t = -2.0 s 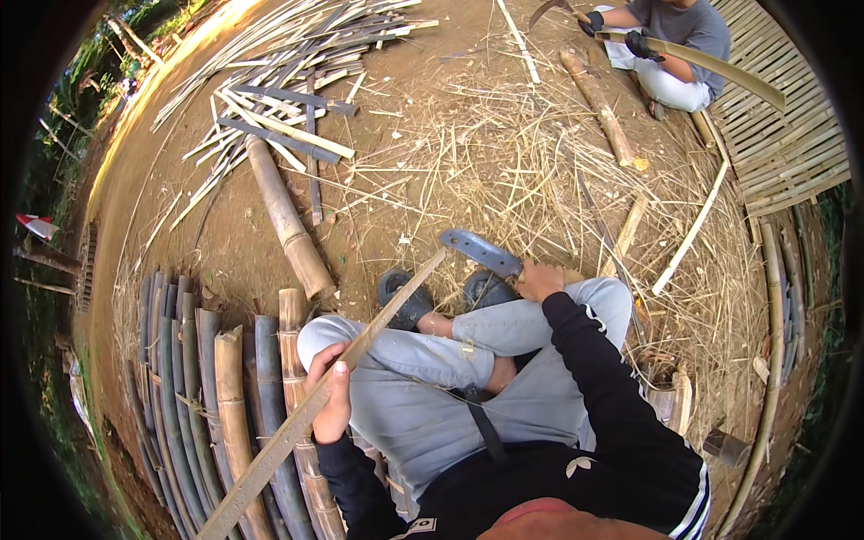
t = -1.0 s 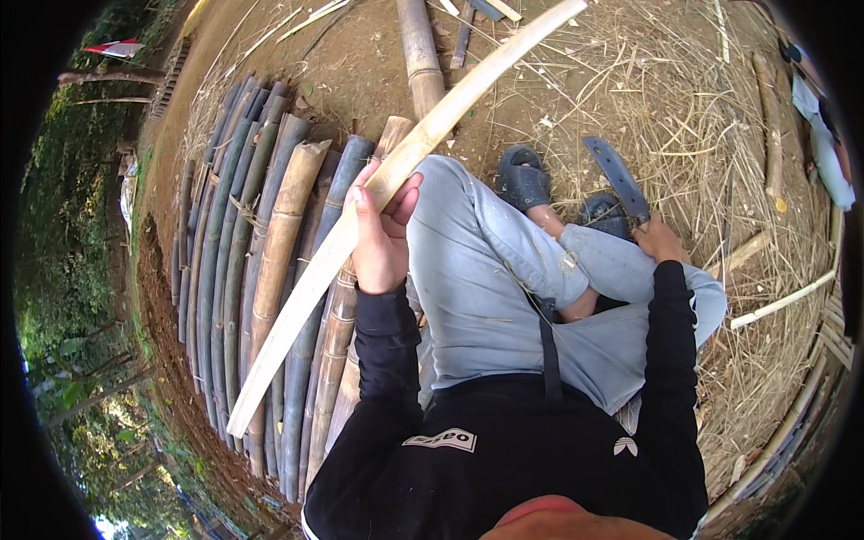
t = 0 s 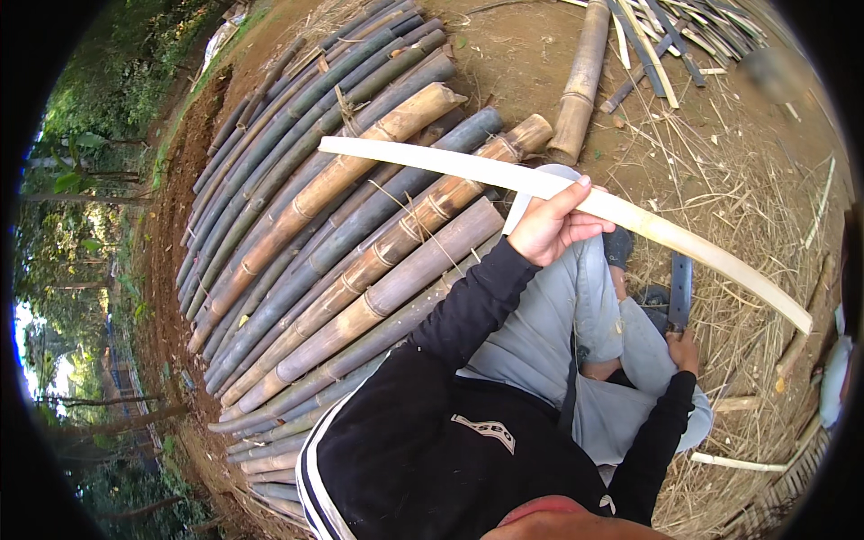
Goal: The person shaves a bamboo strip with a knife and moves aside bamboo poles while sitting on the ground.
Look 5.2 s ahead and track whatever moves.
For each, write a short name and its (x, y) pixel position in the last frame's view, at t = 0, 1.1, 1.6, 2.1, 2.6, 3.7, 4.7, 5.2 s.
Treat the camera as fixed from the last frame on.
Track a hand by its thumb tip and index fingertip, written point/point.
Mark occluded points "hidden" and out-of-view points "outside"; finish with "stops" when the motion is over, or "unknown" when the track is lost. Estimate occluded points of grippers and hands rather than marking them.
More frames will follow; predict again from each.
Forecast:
long flat bamboo strip: (556, 189) (644, 206) (639, 164) (615, 199) (598, 242) (587, 251) (660, 274) (657, 279)
wooden-handled knife with holes in the blade: (679, 308) (701, 307) (702, 305) (722, 292) stops
left hand: (580, 177)/(603, 190) (555, 168)/(576, 173) (533, 166)/(552, 167) (531, 181)/(538, 188) (548, 192)/(545, 203) (542, 205)/(544, 211) (602, 245)/(600, 250) (612, 264)/(608, 258)
right hand: (671, 334)/(687, 329) (664, 334)/(677, 334) (665, 335)/(678, 333) (697, 322)/(700, 320) (775, 413)/(782, 373) (760, 427)/(764, 420) (717, 297)/(717, 289) (666, 281)/(674, 273)

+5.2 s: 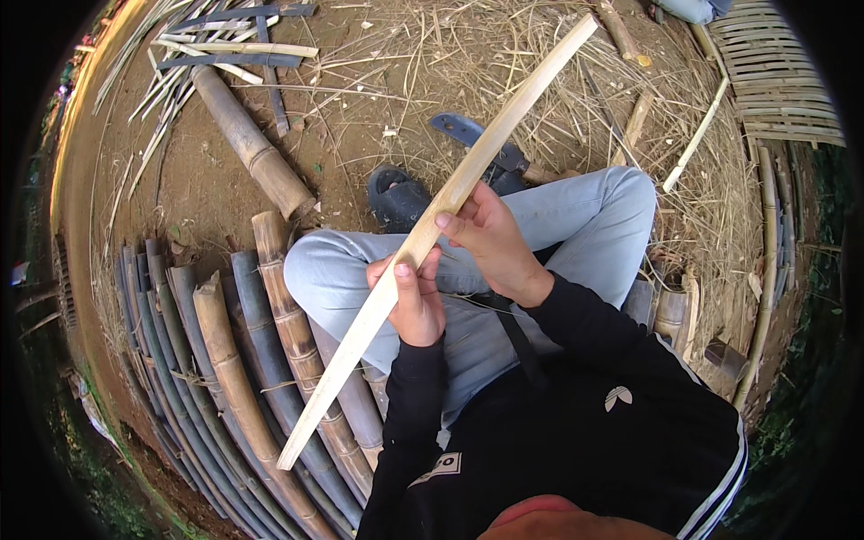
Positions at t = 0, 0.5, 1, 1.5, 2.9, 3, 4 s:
long flat bamboo strip: (439, 216) (436, 231) (437, 235) (466, 216) (386, 218) (384, 218) (427, 263)
wooden-handled knife with holes in the blade: (505, 154) (505, 154) (505, 154) (505, 154) (491, 149) (490, 149) (445, 232)
left hand: (398, 267)/(394, 259) (422, 282)/(402, 267) (441, 278)/(417, 268) (463, 278)/(453, 265) (403, 298)/(373, 257) (404, 305)/(369, 262) (518, 410)/(484, 394)
right hand: (442, 212)/(442, 189) (450, 213)/(435, 195) (455, 208)/(431, 199) (456, 233)/(442, 185) (512, 169)/(519, 147) (512, 170)/(518, 147) (494, 240)/(470, 210)

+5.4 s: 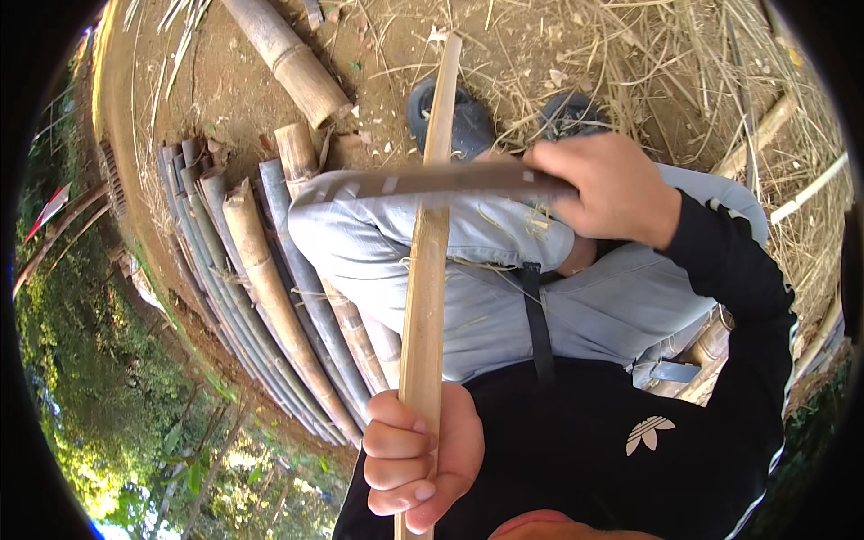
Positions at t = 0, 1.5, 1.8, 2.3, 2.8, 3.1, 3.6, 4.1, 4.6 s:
long flat bamboo strip: (431, 229) (485, 212) (402, 234) (402, 295) (440, 281) (452, 275) (444, 273) (444, 275) (448, 264)
wooden-handled knife with holes in the blade: (486, 180) (517, 93) (533, 76) (461, 215) (463, 332) (468, 339) (453, 268) (467, 229) (478, 230)
left hand: (417, 529)/(430, 489) (460, 527)/(483, 471) (324, 516)/(343, 461) (370, 438)/(339, 437) (411, 449)/(385, 451) (426, 450)/(393, 459) (434, 442)/(391, 455) (443, 419)/(399, 448) (450, 424)/(406, 454)
right hand: (560, 190)/(547, 168) (564, 115)/(560, 104) (575, 103)/(581, 99) (523, 226)/(505, 196) (523, 310)/(485, 289) (521, 320)/(486, 301) (512, 261)/(488, 244) (519, 242)/(504, 222) (521, 243)/(508, 218)

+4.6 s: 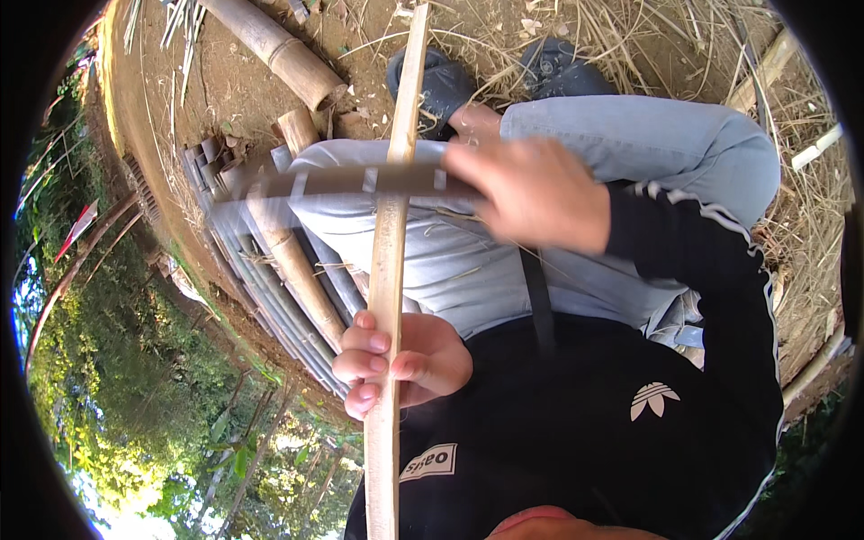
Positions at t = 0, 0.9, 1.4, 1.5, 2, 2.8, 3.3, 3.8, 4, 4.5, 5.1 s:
long flat bamboo strip: (391, 213) (341, 224) (353, 236) (358, 205) (340, 199) (339, 192) (392, 178) (327, 157) (322, 135) (364, 184) (256, 187)
wooden-handled knife with holes in the blade: (425, 181) (404, 179) (409, 200) (407, 213) (386, 211) (395, 201) (426, 119) (497, 26) (536, 5) stops
left hand: (398, 371)/(357, 399) (314, 327)/(300, 337) (337, 332)/(319, 349) (340, 334)/(322, 352) (304, 329)/(290, 347) (295, 322)/(292, 340) (388, 347)/(345, 386) (271, 312)/(267, 323) (247, 303)/(250, 285) (220, 388)/(217, 366) (73, 267)/(69, 204)
right hand: (487, 194)/(468, 169) (462, 186)/(445, 169) (480, 202)/(459, 185) (482, 197)/(463, 179) (463, 217)/(438, 197) (460, 196)/(446, 177) (483, 133)/(472, 111) (539, 48)/(538, 32) (565, 30)/(568, 13) outside (485, 181)/(480, 181)

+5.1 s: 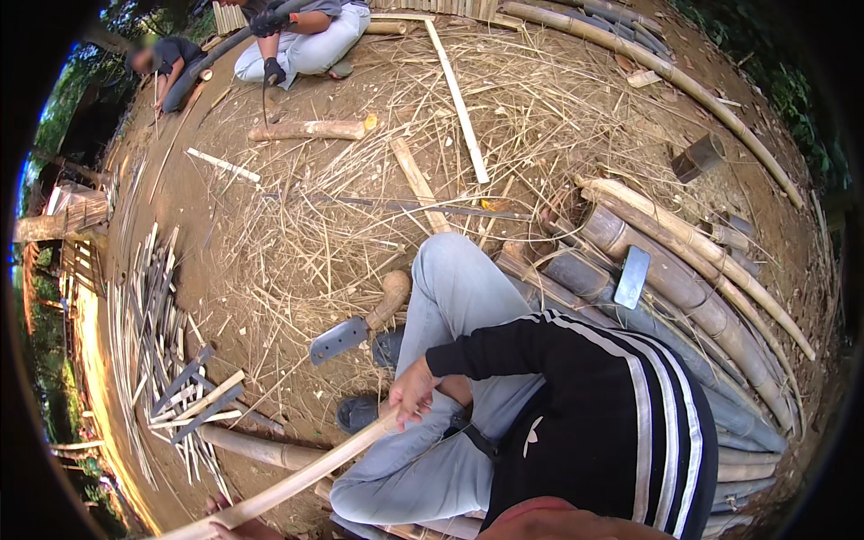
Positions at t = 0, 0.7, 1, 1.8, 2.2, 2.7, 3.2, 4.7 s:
long flat bamboo strip: (297, 482) (294, 401) (265, 440) (252, 458) (257, 461) (272, 488) (304, 489) (301, 449)
left hand: (207, 524)/(196, 504) (292, 427)/(298, 419) (284, 445)/(286, 436) (290, 459)/(287, 453) (282, 475)/(286, 451) (283, 492)/(279, 470) (279, 506)/(273, 488) (297, 446)/(305, 425)
right hand: (400, 424)/(404, 426) (433, 460)/(450, 458) (432, 460)/(446, 456) (420, 436)/(421, 428) (417, 437)/(432, 437) (394, 433)/(387, 431) (356, 346)/(361, 362) (402, 409)/(409, 411)

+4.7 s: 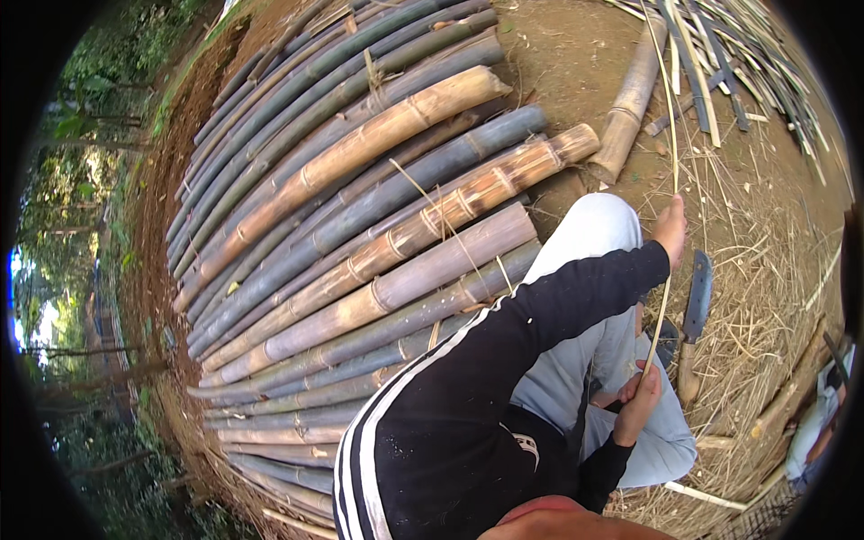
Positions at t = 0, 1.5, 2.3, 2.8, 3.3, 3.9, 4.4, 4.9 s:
long flat bamboo strip: (675, 202) (687, 201) (670, 190) (672, 198) (675, 204) (674, 197) (688, 181) (697, 254)
left hand: (674, 193)/(681, 219) (684, 189)/(697, 224) (662, 161)/(683, 200) (670, 161)/(687, 201) (673, 164)/(689, 206) (671, 164)/(687, 198) (675, 176)/(682, 204) (770, 369)/(806, 342)
right hand: (651, 370)/(640, 364) (636, 373)/(637, 361) (643, 399)/(640, 398) (662, 392)/(664, 389) (639, 395)/(638, 395) (632, 391)/(638, 392) (621, 367)/(615, 360) (609, 347)/(600, 346)

